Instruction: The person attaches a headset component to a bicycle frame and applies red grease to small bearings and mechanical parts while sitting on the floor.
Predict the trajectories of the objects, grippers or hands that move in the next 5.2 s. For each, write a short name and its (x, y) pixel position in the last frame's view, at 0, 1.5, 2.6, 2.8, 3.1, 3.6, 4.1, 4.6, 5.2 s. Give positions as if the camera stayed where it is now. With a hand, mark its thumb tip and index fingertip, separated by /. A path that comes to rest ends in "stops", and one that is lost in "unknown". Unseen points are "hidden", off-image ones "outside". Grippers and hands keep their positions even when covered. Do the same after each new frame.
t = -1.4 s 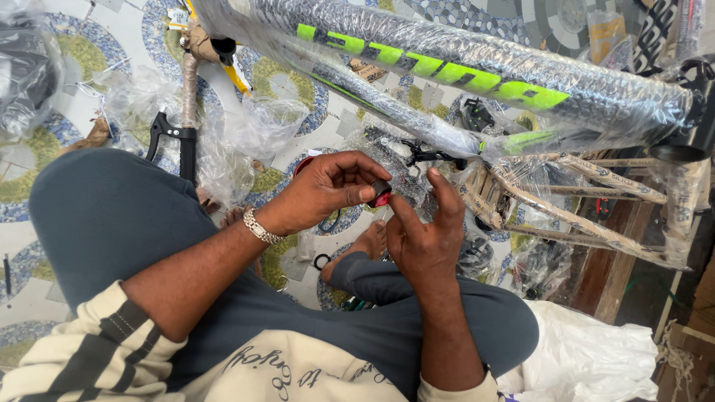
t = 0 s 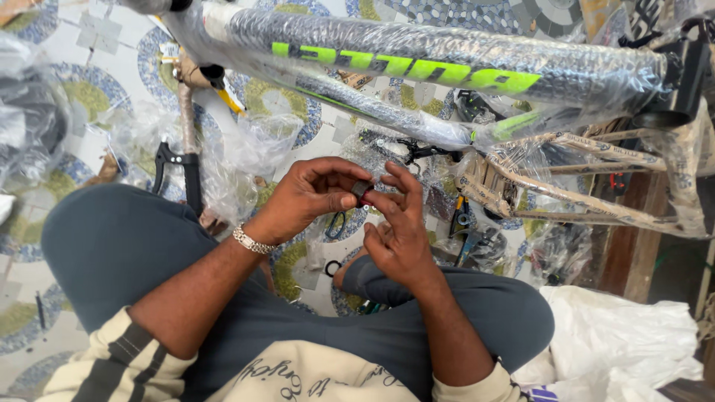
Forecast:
black bearing cup: (362, 192) (354, 192) (351, 211) (348, 203) (349, 196) (346, 187) (347, 188) (288, 168) hidden
left hand: (355, 201)/(367, 176) (340, 202)/(353, 166) (337, 207)/(350, 191) (332, 212)/(352, 173) (333, 210)/(351, 177) (325, 203)/(332, 173) (329, 206)/(331, 172) (290, 180)/(296, 159) (279, 247)/(293, 242)
right hand: (369, 225)/(364, 196) (350, 264)/(367, 192) (373, 226)/(353, 210) (368, 225)/(350, 206) (349, 235)/(343, 204) (371, 274)/(362, 203) (348, 241)/(347, 197) (381, 203)/(385, 179) (416, 222)/(433, 217)

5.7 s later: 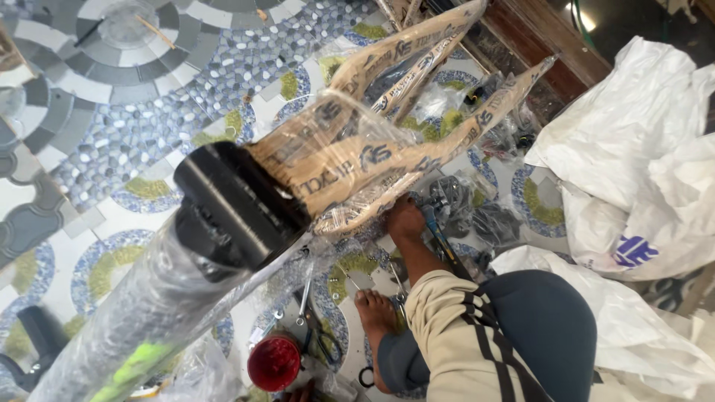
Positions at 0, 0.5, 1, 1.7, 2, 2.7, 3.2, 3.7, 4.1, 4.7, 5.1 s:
black bearing cup: hidden hidden (255, 384) hidden hidden hidden hidden hidden hidden outside outside
left hand: (318, 392)/(320, 366) outside/(307, 372) (266, 401)/(236, 396) (274, 396)/(254, 365) (282, 391)/(255, 341) (302, 379)/(258, 337) (308, 367)/(262, 335) (301, 368)/(262, 334) (282, 388)/(236, 345) outside outside
right hand: (385, 206)/(405, 190) (350, 256)/(372, 223) (261, 379)/(257, 336) (306, 378)/(291, 339) (305, 369)/(287, 344) (299, 360)/(295, 350) (303, 392)/(296, 354) (288, 396)/(276, 365) (295, 365)/(267, 343) outside outside

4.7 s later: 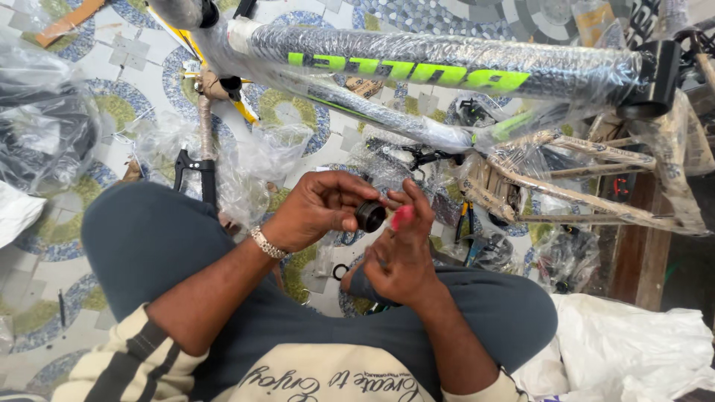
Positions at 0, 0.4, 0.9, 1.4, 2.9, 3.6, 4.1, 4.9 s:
black bearing cup: (371, 216) (379, 210) (374, 204) (365, 195) (367, 191) (373, 197) (375, 198) (367, 194)
left hand: (354, 226)/(368, 195) (364, 216)/(376, 188) (361, 212)/(374, 185) (349, 207)/(368, 176) (355, 199)/(372, 175) (369, 211)/(382, 183) (372, 212)/(383, 184) (357, 200)/(375, 180)
right hand: (372, 243)/(404, 206) (384, 225)/(391, 208) (379, 234)/(377, 208) (390, 236)/(399, 214) (379, 242)/(390, 207) (391, 222)/(390, 197) (395, 214)/(392, 192) (389, 230)/(384, 209)

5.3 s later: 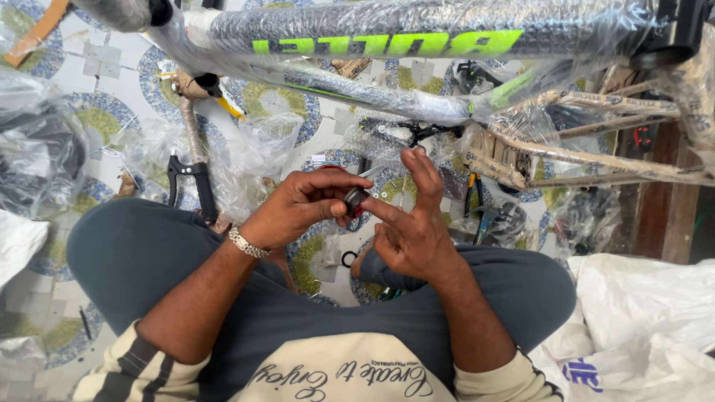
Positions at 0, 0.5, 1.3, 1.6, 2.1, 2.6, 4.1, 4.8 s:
black bearing cup: (356, 200) (351, 194) (346, 190) (345, 190) (348, 190) (346, 191) (331, 179) (336, 175)
left hand: (344, 211)/(366, 185) (340, 215)/(357, 169) (337, 207)/(347, 168) (339, 207)/(352, 163) (341, 208)/(355, 169) (339, 208)/(351, 169) (328, 193)/(320, 171) (329, 189)/(328, 167)
right hand: (383, 225)/(366, 201) (370, 230)/(358, 201) (363, 235)/(352, 201) (384, 251)/(376, 191) (354, 245)/(355, 186) (373, 232)/(361, 205) (363, 231)/(362, 201) (313, 203)/(317, 190)

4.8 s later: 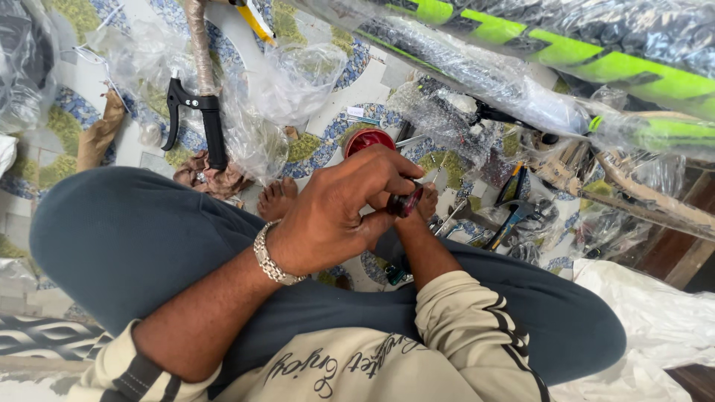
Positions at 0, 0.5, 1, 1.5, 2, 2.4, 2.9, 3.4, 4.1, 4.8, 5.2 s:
black bearing cup: (406, 200) (406, 191) (409, 197) (402, 184) (412, 166) (426, 202) (432, 219) (431, 213) (425, 209) (407, 216) (399, 206)
left hand: (391, 210)/(400, 191) (392, 207)/(405, 177) (396, 212)/(400, 185) (393, 204)/(394, 174) (415, 193)/(419, 149) (417, 223)/(439, 188) (417, 233)/(453, 208) (418, 234)/(451, 197) (411, 227)/(436, 191) (402, 239)/(404, 197) (397, 225)/(390, 194)
right hand: (340, 169)/(347, 150) (350, 175)/(352, 158) (350, 198)/(355, 163) (333, 177)/(343, 145) (382, 202)/(385, 171) (461, 291)/(472, 234) (434, 251)/(445, 219) (439, 235)/(445, 207) (435, 236)/(449, 227) (411, 241)/(418, 219) (422, 277)/(425, 234)

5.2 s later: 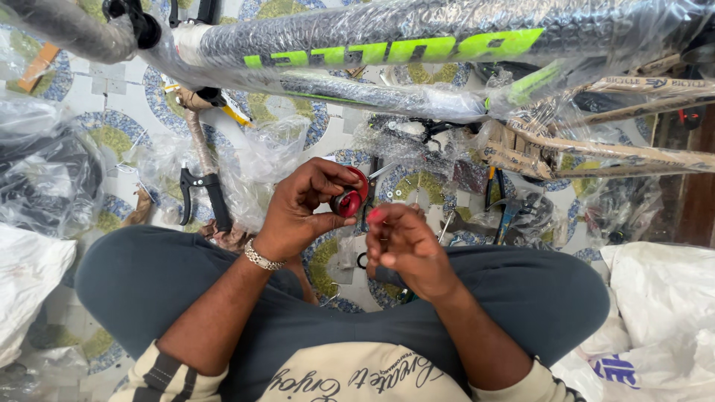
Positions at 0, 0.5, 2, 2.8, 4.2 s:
black bearing cup: (346, 203) (346, 202) (351, 193) (336, 187) (305, 194)
left hand: (351, 220)/(334, 194) (349, 216)/(333, 191) (348, 211)/(342, 181) (344, 199)/(336, 172) (312, 205)/(311, 160)
right hand: (380, 258)/(371, 219) (365, 256)/(357, 217) (374, 240)/(394, 200) (596, 232)/(508, 173) (392, 167)/(351, 198)

